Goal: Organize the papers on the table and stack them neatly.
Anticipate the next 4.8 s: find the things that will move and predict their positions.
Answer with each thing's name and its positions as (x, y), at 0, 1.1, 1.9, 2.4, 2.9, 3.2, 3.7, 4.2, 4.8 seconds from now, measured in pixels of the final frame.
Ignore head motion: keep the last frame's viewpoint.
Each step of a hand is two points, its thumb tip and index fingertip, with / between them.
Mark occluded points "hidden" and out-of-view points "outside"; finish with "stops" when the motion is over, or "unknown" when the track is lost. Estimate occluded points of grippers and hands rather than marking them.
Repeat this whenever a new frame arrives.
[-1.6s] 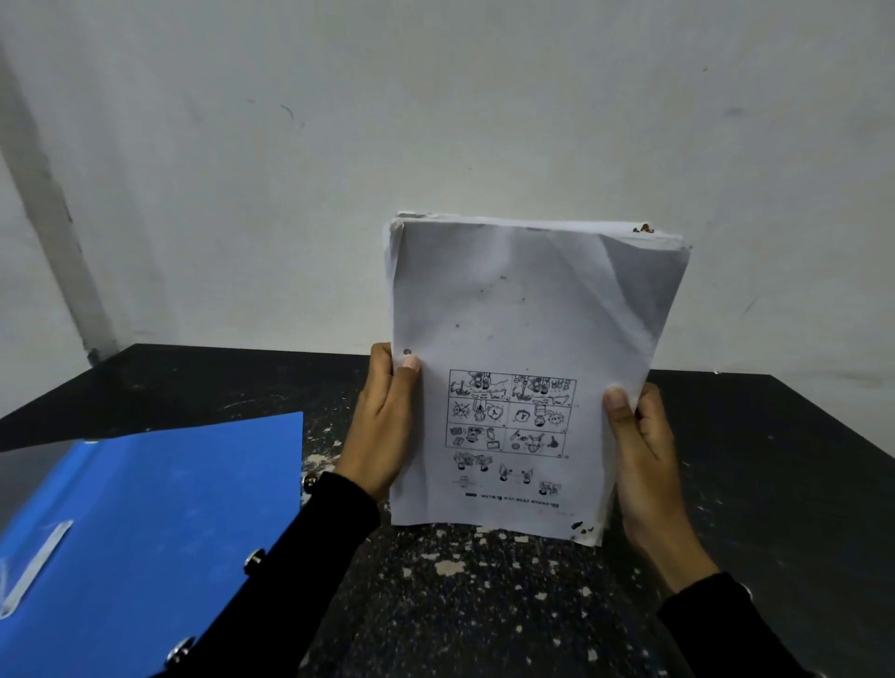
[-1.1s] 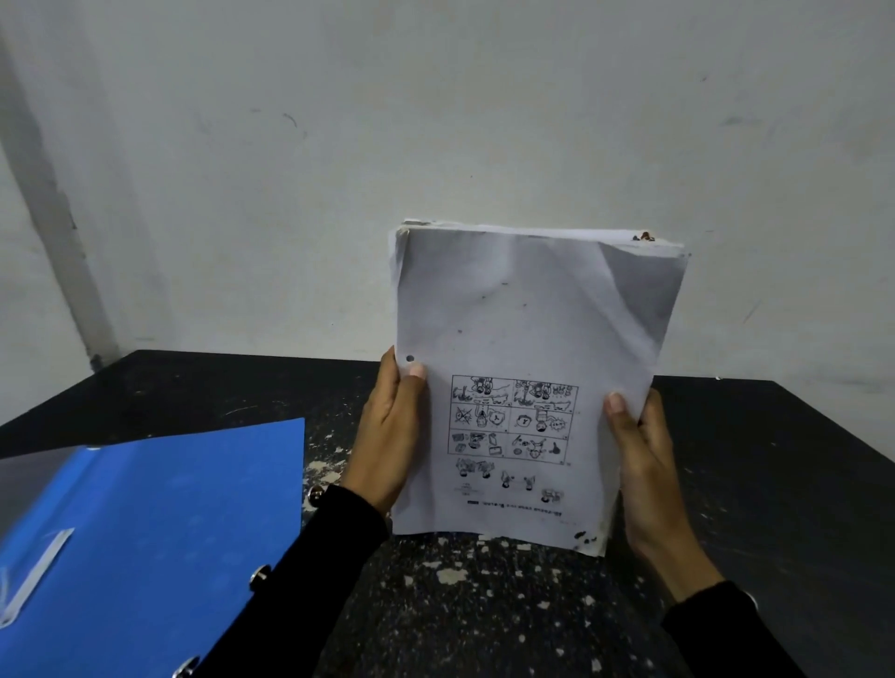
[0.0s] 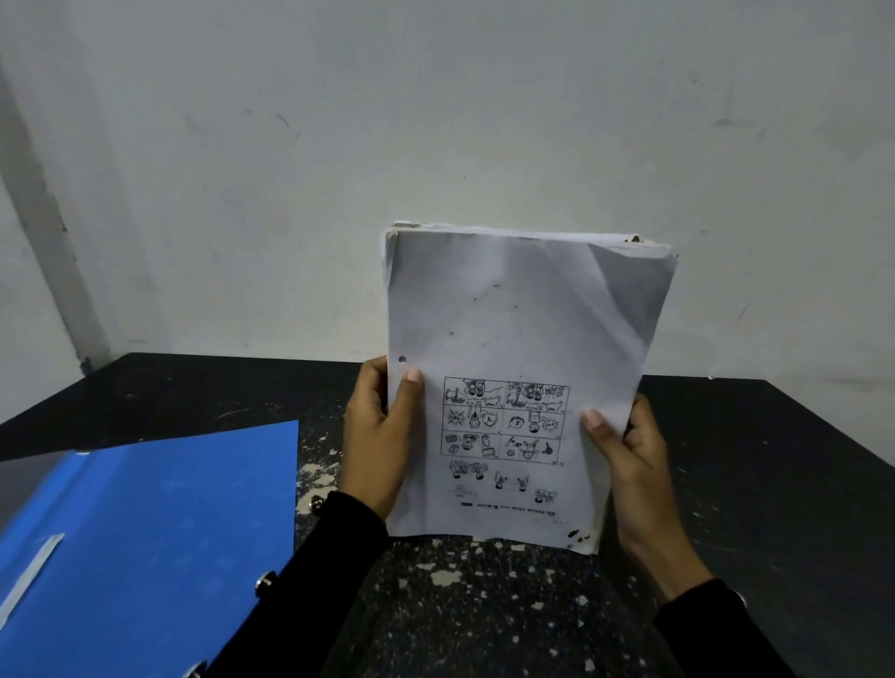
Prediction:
left hand: (412, 370)/(417, 363) (405, 358)/(412, 359) (405, 359)/(411, 361) (405, 353)/(409, 357) (414, 350)/(413, 350) (420, 385)/(430, 376) (422, 396)/(436, 391) (414, 397)/(410, 363) (446, 271)/(405, 182)
right hand: (588, 410)/(591, 397) (590, 411)/(582, 392) (592, 409)/(586, 390) (595, 390)/(603, 365) (591, 389)/(595, 360) (580, 407)/(581, 381) (582, 415)/(581, 393) (578, 417)/(577, 388) (576, 370)/(573, 363)

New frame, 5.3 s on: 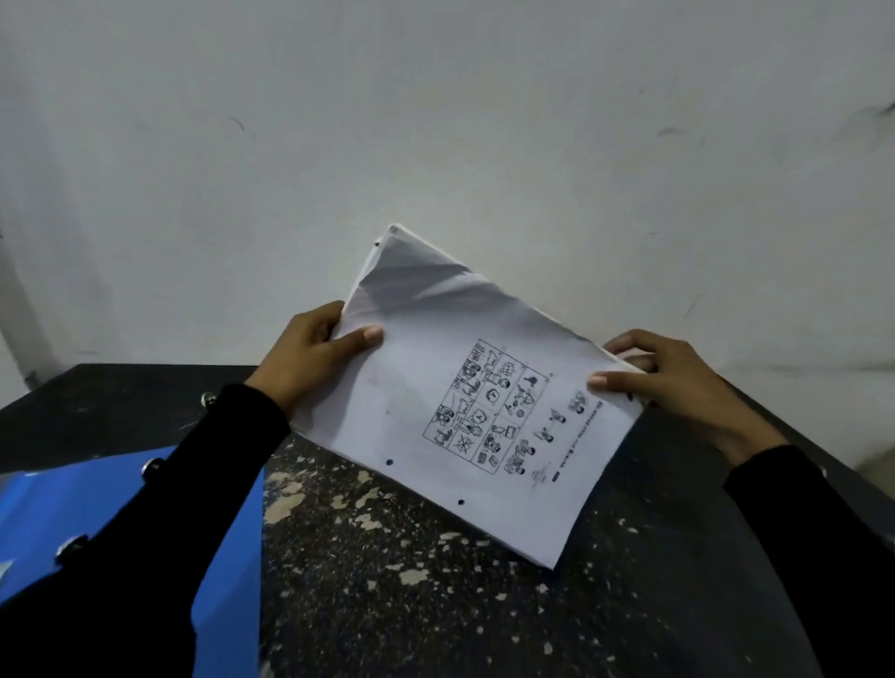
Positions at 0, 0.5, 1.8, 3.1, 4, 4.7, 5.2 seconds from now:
stack of printed white papers: (461, 396) (472, 372) (474, 397) (469, 365) (498, 357) (499, 376) (493, 374)
left hand: (380, 330)/(378, 330) (361, 370)/(357, 361) (365, 420)/(363, 411) (414, 278)/(388, 271) (402, 362)/(406, 369) (404, 384)/(408, 393) (393, 364)/(404, 368)
right hand: (588, 375)/(599, 355) (580, 392)/(588, 365) (568, 430)/(578, 401) (534, 356)/(547, 317) (557, 376)/(563, 356) (560, 397)/(574, 370) (563, 393)/(567, 380)

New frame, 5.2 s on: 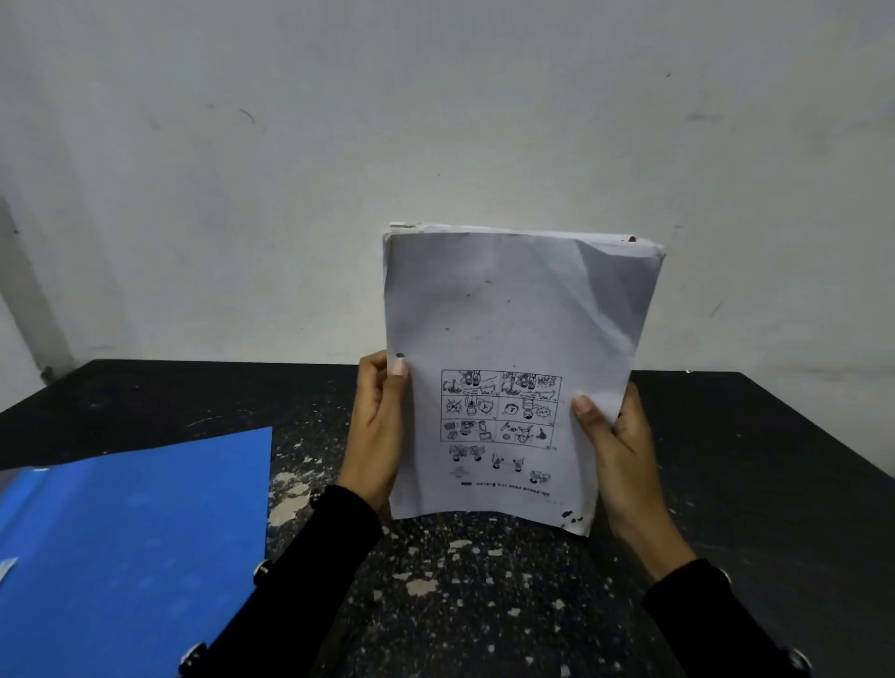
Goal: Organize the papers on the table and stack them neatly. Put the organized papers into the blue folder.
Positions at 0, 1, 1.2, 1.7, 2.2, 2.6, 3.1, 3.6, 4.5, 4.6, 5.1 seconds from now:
stack of printed white papers: (508, 375) (500, 373) (500, 372) (424, 430) (243, 503) (256, 508) (390, 500) (490, 517) (482, 534) stops
blue folder with clear cover: (95, 552) (95, 552) (95, 552) (95, 552) outside outside (157, 652) (281, 668) (273, 661) stops
white plastic fastener strip: (6, 569) (6, 569) (6, 569) (6, 569) (6, 569) (6, 569) (6, 569) (6, 569) (319, 589) stops
left hand: (402, 363)/(413, 367) (397, 348)/(407, 352) (399, 349)/(407, 353) (307, 392)/(316, 396) (0, 622)/outside (12, 639)/outside (193, 614)/(185, 550) (285, 589)/(297, 585) (320, 564)/(327, 542) (318, 564)/(328, 540) (319, 604)/(332, 539)
right hand: (583, 396)/(587, 382) (564, 404)/(565, 376) (562, 404)/(563, 382) (478, 426)/(474, 398) (301, 490)/(294, 473) (306, 495)/(303, 477) (440, 496)/(431, 474) (538, 513)/(524, 490) (531, 524)/(518, 499) stops

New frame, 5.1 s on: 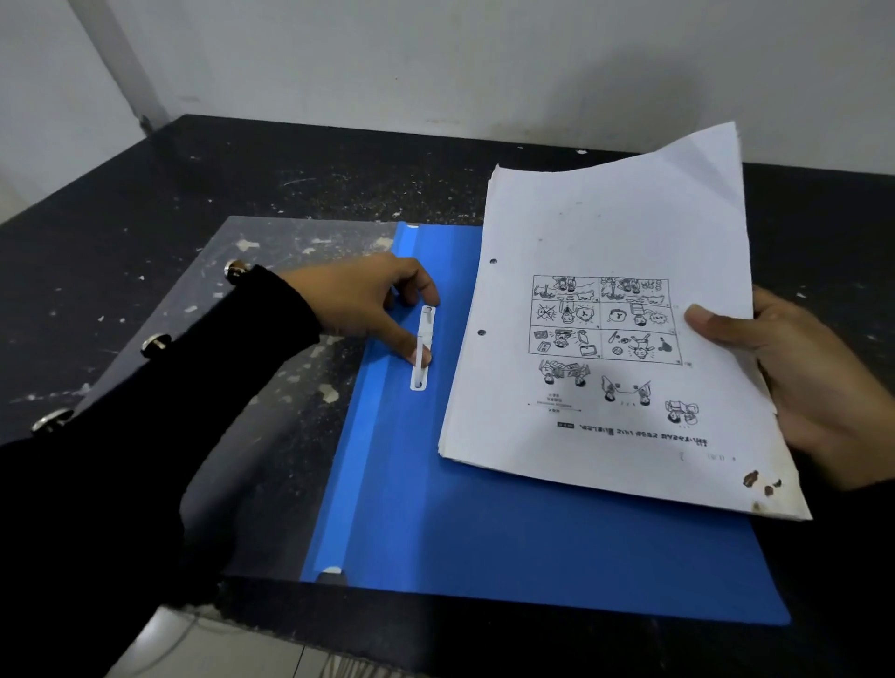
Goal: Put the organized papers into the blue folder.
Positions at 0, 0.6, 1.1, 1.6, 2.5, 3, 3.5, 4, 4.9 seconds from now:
stack of printed white papers: (611, 323) (609, 324) (610, 326) (607, 326) (609, 329) (607, 330) (609, 327) (593, 321) (564, 334)
white plastic fastener strip: (424, 348) (424, 346) (424, 348) (421, 347) (411, 314) (381, 282) (324, 351) stops
left hand: (428, 358)/(439, 303) (428, 357)/(444, 302) (435, 323)/(447, 304) (438, 306)/(439, 301) (407, 293)/(413, 299) (381, 260)/(399, 267) (383, 306)/(390, 274) (432, 308)/(433, 305) (432, 288)/(433, 294)
right hand: (686, 317)/(674, 288) (685, 317)/(671, 285) (681, 318)/(673, 290) (683, 318)/(670, 287) (682, 319)/(668, 288) (682, 319)/(669, 290) (685, 320)/(663, 293) (667, 319)/(639, 292) (640, 339)/(616, 312)

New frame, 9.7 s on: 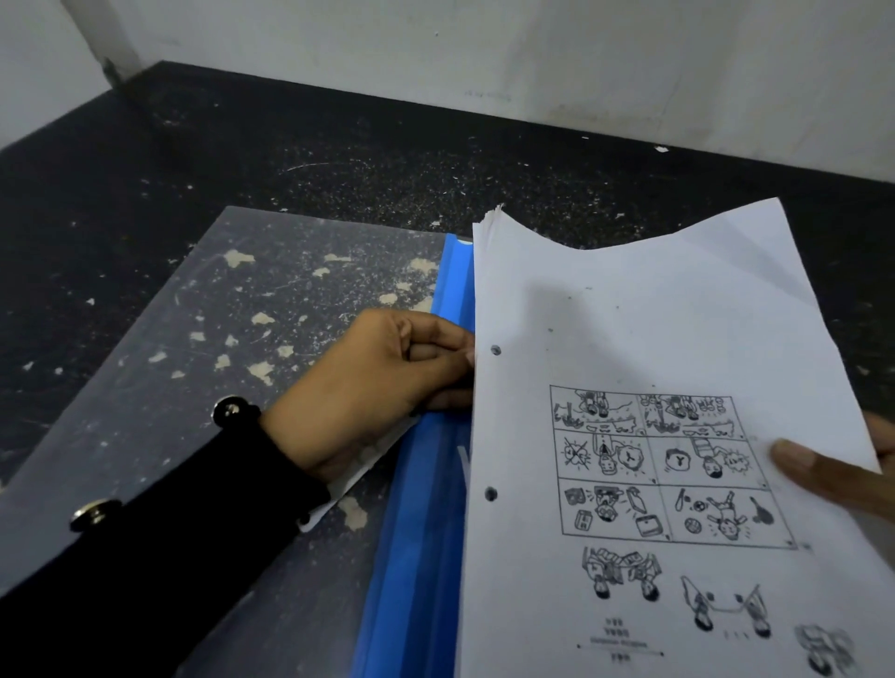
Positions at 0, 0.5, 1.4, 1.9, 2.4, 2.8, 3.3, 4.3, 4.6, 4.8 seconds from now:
stack of printed white papers: hidden hidden hidden hidden hidden (662, 448) (660, 457) (664, 511) (658, 516) (658, 515)

